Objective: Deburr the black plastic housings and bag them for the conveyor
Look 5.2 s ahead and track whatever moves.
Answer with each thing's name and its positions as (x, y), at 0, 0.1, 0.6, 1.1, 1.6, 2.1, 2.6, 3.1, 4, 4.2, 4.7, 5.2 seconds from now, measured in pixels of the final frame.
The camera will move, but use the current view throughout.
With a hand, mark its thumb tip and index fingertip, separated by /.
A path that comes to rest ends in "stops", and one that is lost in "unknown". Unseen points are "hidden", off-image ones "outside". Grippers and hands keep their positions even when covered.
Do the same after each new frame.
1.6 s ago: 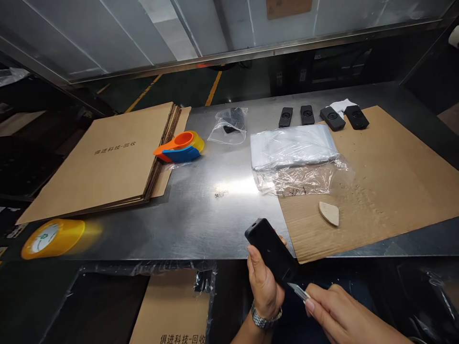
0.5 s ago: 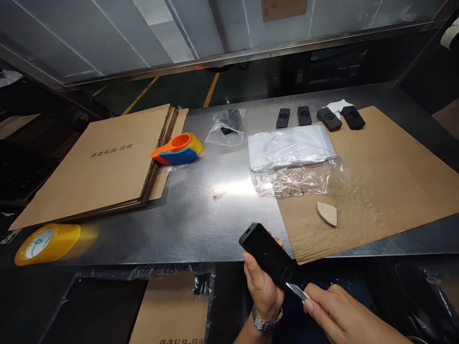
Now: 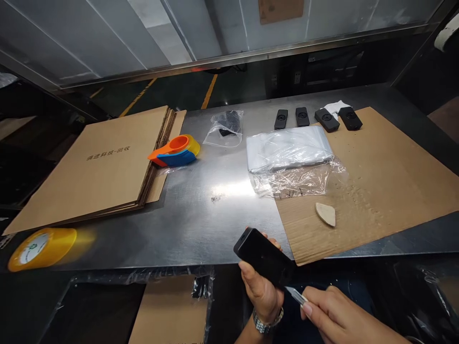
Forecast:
black plastic housing: (264, 257) (262, 259) (251, 266) (252, 268) (255, 257) (260, 257) (261, 259) (264, 259) (267, 258) (265, 254) (279, 258) (275, 255)
deburring knife with cream handle: (302, 300) (306, 295) (295, 300) (296, 299) (300, 286) (305, 286) (306, 287) (308, 285) (306, 281) (310, 318) (311, 285) (324, 280)
left hand: (240, 264)/(250, 234) (234, 266)/(244, 234) (220, 281)/(229, 242) (222, 286)/(227, 247) (227, 262)/(241, 239) (236, 243)/(258, 234) (236, 246)/(256, 232) (240, 247)/(256, 231) (246, 245)/(264, 232) (243, 243)/(260, 228) (268, 235)/(285, 239) (261, 233)/(278, 236)
right hand: (303, 302)/(318, 333) (306, 299)/(311, 323) (315, 309)/(296, 284) (307, 317)/(297, 283) (324, 296)/(299, 270) (317, 292)/(300, 269) (318, 293)/(302, 271) (320, 290)/(304, 269) (310, 284)/(315, 297) (303, 296)/(308, 327) (305, 290)/(301, 298) (310, 279)/(312, 292)

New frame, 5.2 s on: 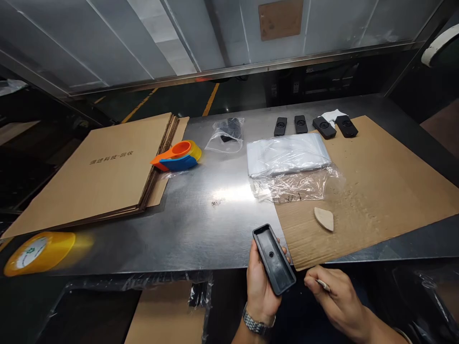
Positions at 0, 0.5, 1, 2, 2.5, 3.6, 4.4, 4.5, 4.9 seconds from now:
black plastic housing: (274, 259) (290, 266) (303, 293) (291, 280) (298, 288) (302, 289) (300, 291) (300, 291) (299, 295)
deburring knife with cream handle: (322, 283) (296, 299) (307, 250) (310, 271) (320, 259) (324, 244) (331, 263) (331, 260) (320, 250)
left hand: (260, 237)/(276, 240) (278, 245)/(293, 253) (289, 255)/(312, 276) (275, 249)/(295, 256) (283, 251)/(312, 278) (284, 257)/(314, 284) (284, 261)/(314, 293) (284, 261)/(315, 292) (288, 254)/(320, 283)
right hand: (308, 282)/(311, 296) (291, 297)/(304, 305) (297, 251)/(296, 259) (299, 294)/(291, 250) (306, 265)/(294, 248) (307, 248)/(305, 258) (310, 269)/(308, 272) (310, 269)/(314, 274) (308, 256)/(308, 271)

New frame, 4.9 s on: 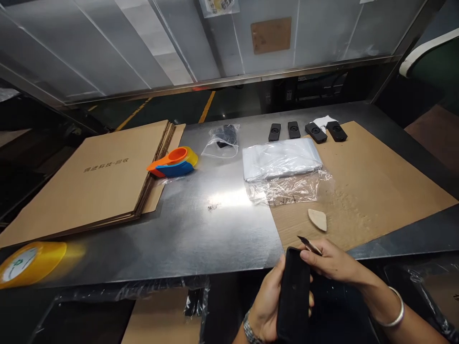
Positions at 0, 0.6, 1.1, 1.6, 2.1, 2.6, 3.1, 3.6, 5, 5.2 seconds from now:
black plastic housing: (294, 293) (276, 255) (268, 270) (271, 264) (278, 265) (278, 268) (279, 271) (274, 250) hidden hidden
deburring knife with cream handle: (313, 248) (330, 271) (291, 261) (289, 262) (291, 256) (289, 262) (291, 254) (343, 211) (376, 203) (376, 203)
left hand: (283, 254)/(313, 281) (251, 252)/(265, 242) (272, 265)/(265, 257) (277, 267)/(267, 262) (279, 269)/(269, 263) (280, 272)/(271, 266) (281, 276)/(272, 267) (281, 262)/(270, 237) (296, 186)/(299, 169) (301, 180)/(306, 170)
right hand: (301, 254)/(302, 270) (310, 277)/(300, 256) (301, 269)/(293, 273) (296, 270)/(288, 267) (297, 263)/(294, 270) (296, 270)/(285, 263) (296, 263)/(290, 263) (341, 218)/(339, 212) unknown

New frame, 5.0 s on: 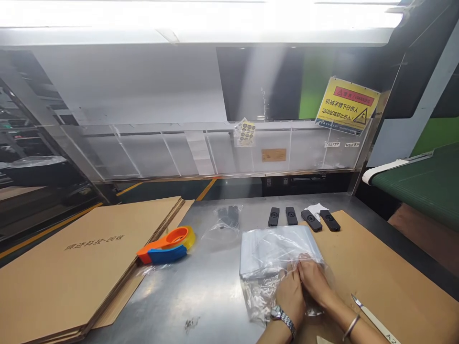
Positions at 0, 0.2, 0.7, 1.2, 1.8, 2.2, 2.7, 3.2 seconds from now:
clear plastic bag: hidden hidden (300, 272) (301, 274) (306, 293) (301, 308) outside outside
left hand: (298, 289)/(299, 264) (303, 281)/(306, 265) (293, 286)/(297, 267) (305, 289)/(308, 270) (297, 302)/(300, 282) (295, 316)/(298, 304) outside outside

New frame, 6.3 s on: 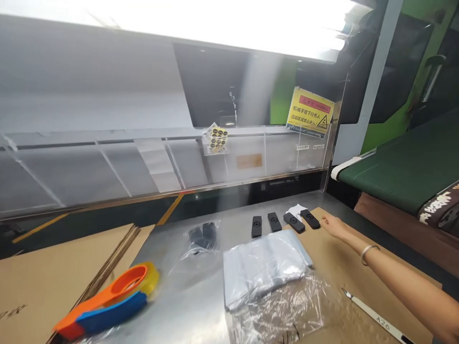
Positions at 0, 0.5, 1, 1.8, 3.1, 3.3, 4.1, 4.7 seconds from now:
black plastic housing: (310, 219) (315, 220) outside outside outside outside hidden outside
right hand: (319, 219)/(320, 219) (320, 227)/(320, 217) outside outside outside outside outside outside

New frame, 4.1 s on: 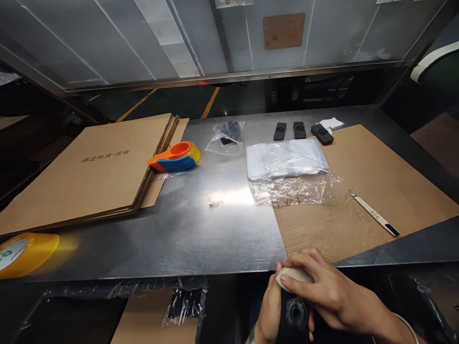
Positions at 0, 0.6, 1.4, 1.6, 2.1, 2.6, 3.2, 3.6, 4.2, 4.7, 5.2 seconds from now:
black plastic housing: (294, 313) (279, 296) (291, 262) (295, 263) (285, 265) (284, 267) (281, 259) (273, 255) (302, 293) (301, 291) (277, 265)
deburring knife with cream handle: (374, 213) (374, 213) (374, 213) (374, 213) (374, 213) (370, 212) (333, 264) (304, 296) (332, 253) (333, 252) (329, 252)
beige wedge-shaped pad: (290, 278) (311, 249) (332, 225) stops
left hand: (277, 264)/(309, 294) (267, 251)/(291, 248) (279, 254)/(273, 236) (279, 254)/(284, 238) (267, 245)/(291, 246) (265, 244)/(293, 251) (265, 237)/(284, 234) (255, 237)/(280, 240) (289, 258)/(325, 315) (290, 256)/(322, 314) (264, 240)/(287, 243)
right hand: (306, 293)/(281, 275) (319, 260)/(303, 244) (300, 281)/(292, 245) (307, 266)/(295, 247) (352, 208)/(355, 202) (362, 207)/(362, 207) (328, 270)/(317, 269) (305, 301)/(315, 331) (309, 264)/(304, 260) (314, 263)/(311, 265) (323, 241)/(310, 247)

